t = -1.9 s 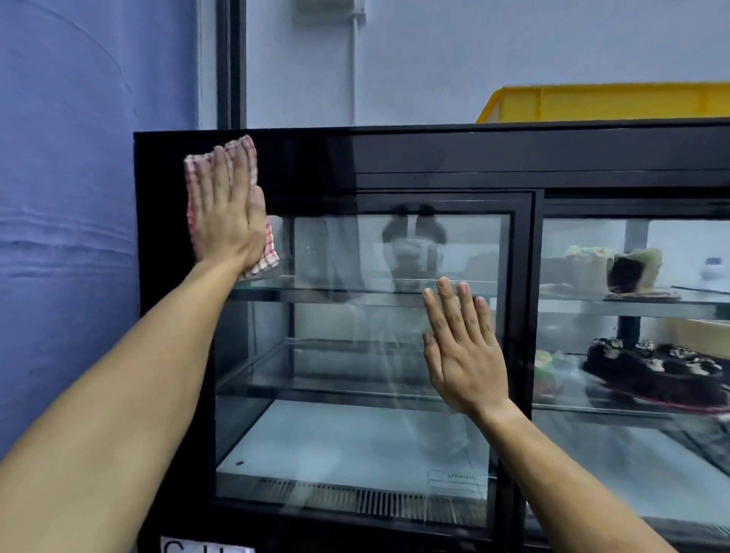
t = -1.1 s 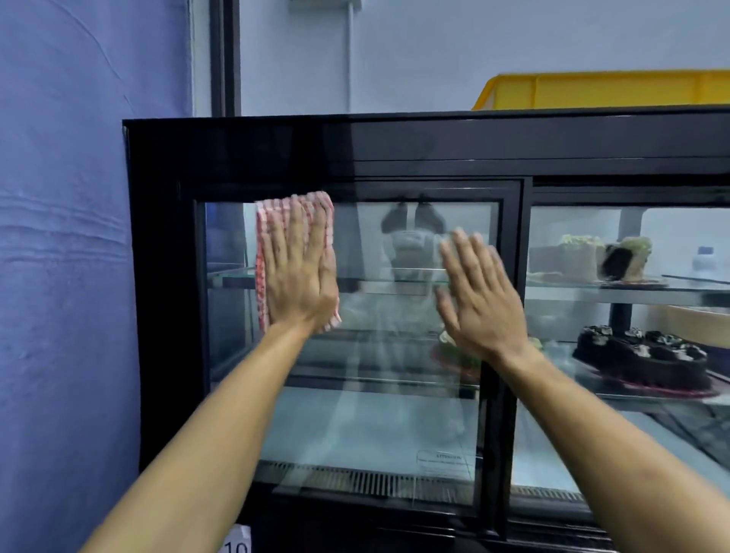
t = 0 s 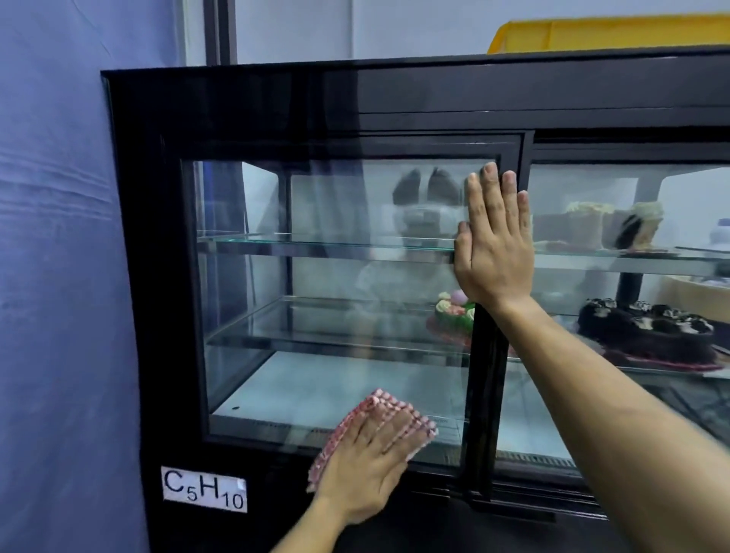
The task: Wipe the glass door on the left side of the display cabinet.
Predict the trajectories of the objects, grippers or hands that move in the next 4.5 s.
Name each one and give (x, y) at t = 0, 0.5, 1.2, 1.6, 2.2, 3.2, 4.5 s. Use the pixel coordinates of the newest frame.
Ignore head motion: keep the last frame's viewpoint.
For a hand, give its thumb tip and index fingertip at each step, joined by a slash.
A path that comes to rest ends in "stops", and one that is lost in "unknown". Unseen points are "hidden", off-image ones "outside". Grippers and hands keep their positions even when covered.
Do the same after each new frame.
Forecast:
red and white checkered cloth: (371, 442) (382, 202) (401, 269) (428, 432) (416, 236) (422, 213) (442, 459)
left hand: (407, 465)/(424, 430) (417, 198)/(423, 154) (437, 272)/(453, 232) (459, 431)/(475, 393) (449, 224)/(445, 180) (456, 202)/(448, 156) (471, 454)/(454, 405)
right hand: (470, 223)/(484, 173) (482, 222)/(502, 173) (493, 227)/(498, 178) (501, 223)/(515, 181) stops

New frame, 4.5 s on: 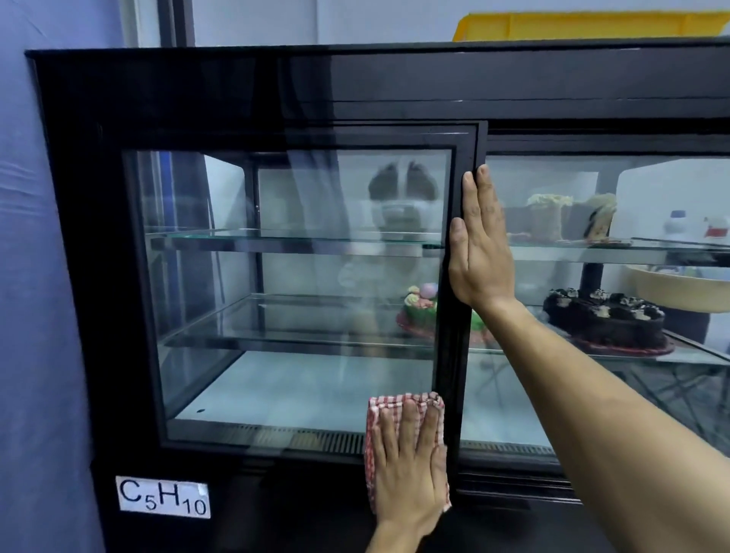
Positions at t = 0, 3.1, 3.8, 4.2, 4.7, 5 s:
red and white checkered cloth: (406, 453) (281, 460) (132, 236) (168, 131) (231, 141) (270, 125)
left hand: (435, 446)/(418, 398) (267, 411)/(240, 408) (138, 198)/(94, 184) (194, 96)/(151, 58) (265, 134)/(273, 88) (317, 106)/(309, 52)
right hand: (461, 218)/(473, 175) (382, 277)/(382, 230) stops

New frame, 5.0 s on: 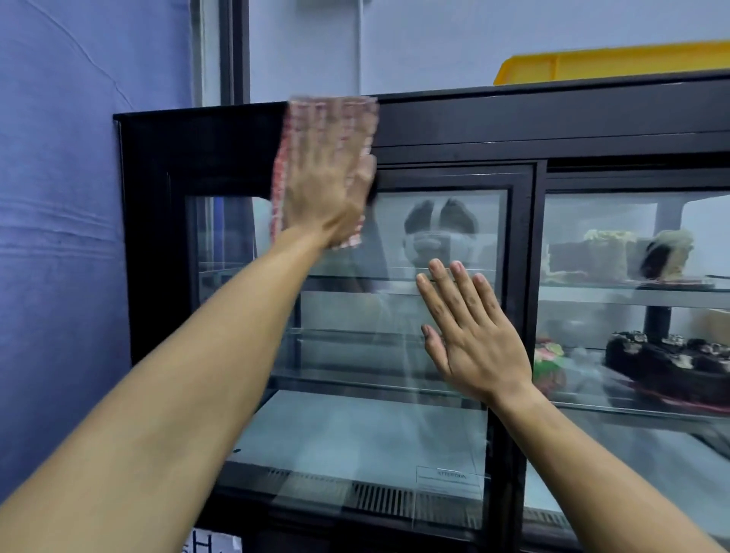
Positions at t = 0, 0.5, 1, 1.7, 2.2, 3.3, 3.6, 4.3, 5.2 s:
red and white checkered cloth: (324, 172) (304, 191) (454, 176) (371, 193) (189, 221) (481, 240) (497, 377) (493, 474) (471, 540)
left hand: (370, 154)/(364, 104) (344, 195)/(363, 161) (510, 183)/(530, 155) (409, 195)/(428, 162) (211, 197)/(197, 174) (529, 228)/(521, 175) (539, 362)/(516, 310) (526, 453)/(505, 403) (514, 521)/(502, 470)
right hand: (431, 321)/(432, 272) (431, 322)/(433, 272) (428, 321)/(432, 272) (431, 321)/(433, 272) (430, 322)/(432, 272) (540, 327)/(556, 286) (550, 350)/(569, 306) stops

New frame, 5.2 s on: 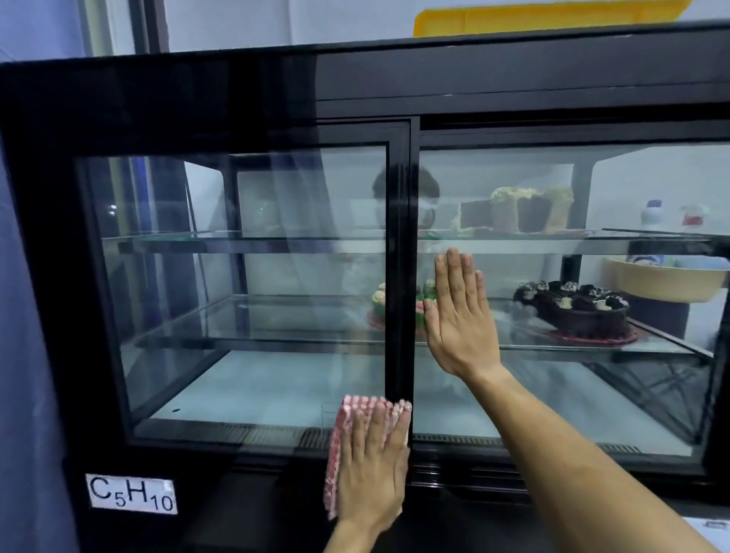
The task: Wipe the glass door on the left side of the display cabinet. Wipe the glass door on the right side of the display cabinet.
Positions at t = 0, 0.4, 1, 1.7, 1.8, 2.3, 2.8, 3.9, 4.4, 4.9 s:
red and white checkered cloth: (367, 459) (359, 158) (373, 129) (368, 129) (361, 128) (365, 129) (383, 126) (404, 122) (460, 171) (461, 197)
left hand: (405, 441)/(399, 402) (396, 143)/(383, 91) (399, 114)/(385, 58) (366, 111)/(372, 47) (360, 115)/(369, 60) (340, 118)/(345, 57) (326, 109)/(321, 58) (338, 118)/(332, 63) (340, 120)/(341, 68) (347, 128)/(348, 76)
right hand: (435, 301)/(448, 260) (435, 301)/(448, 261) (436, 300)/(448, 259) (407, 134)/(423, 87) (400, 128)/(415, 71) (376, 124)/(402, 53) (354, 99)/(393, 45) (375, 93)/(386, 34) (436, 151)/(453, 104) (435, 175)/(448, 127)

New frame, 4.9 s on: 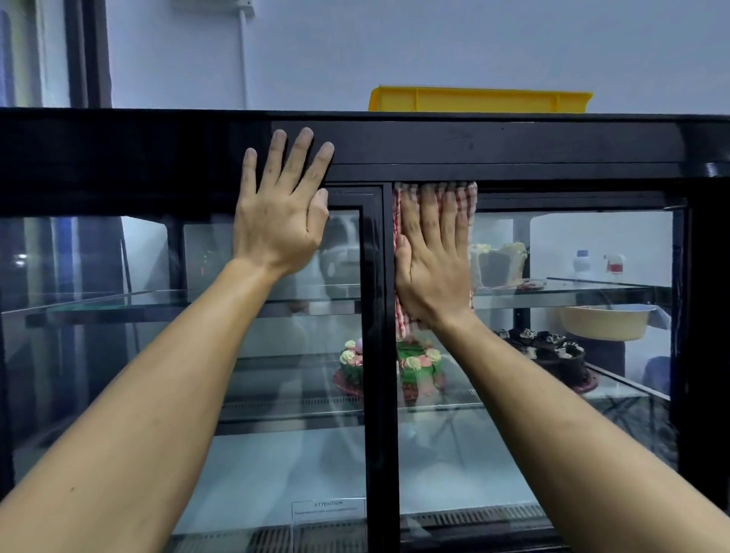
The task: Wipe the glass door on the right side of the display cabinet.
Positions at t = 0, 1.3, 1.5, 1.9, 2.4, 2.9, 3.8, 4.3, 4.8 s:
red and white checkered cloth: (435, 259) (436, 325) (440, 474) (438, 262) (452, 262) (445, 263) (588, 263) (591, 256) (560, 285)
left hand: (319, 191)/(319, 141) (347, 248)/(334, 195) (349, 252)/(333, 197) (350, 254)/(333, 197) (351, 256)/(334, 200) (353, 258)/(338, 202) (367, 250)/(354, 202) stops
right hand: (408, 237)/(418, 193) (407, 306)/(421, 263) (411, 459)/(415, 411) (414, 247)/(417, 203) (428, 243)/(436, 198) (416, 246)/(421, 201) (562, 244)/(580, 202) (566, 229)/(580, 189) (531, 264)/(541, 222)

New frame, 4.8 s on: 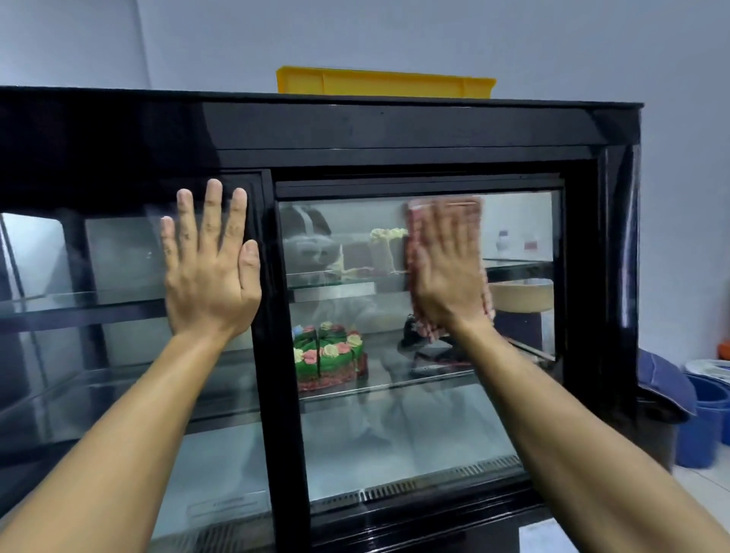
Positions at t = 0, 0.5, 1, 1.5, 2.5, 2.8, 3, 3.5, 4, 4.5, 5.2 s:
red and white checkered cloth: (448, 266) (523, 258) (529, 283) (351, 336) (454, 324) (513, 327) (373, 354) (546, 308) (404, 364) (371, 328) (345, 370)
left hand: (244, 242)/(227, 191) (244, 242)/(227, 191) (244, 242)/(227, 190) (246, 242)/(227, 191) (247, 244)/(227, 193) (249, 245)/(237, 195) (253, 247)/(245, 198) (254, 247)/(245, 196) (263, 254)/(275, 205) (281, 257)/(293, 221) (284, 258)/(292, 222)
right hand: (422, 247)/(430, 206) (519, 233)/(550, 217) (513, 255)/(540, 225) (317, 327)/(321, 282) (431, 309)/(434, 268) (499, 303)/(524, 274) (342, 341)/(346, 296) (532, 285)/(554, 259) (372, 362)/(364, 319) (341, 312)/(352, 271) (312, 354)/(311, 313)

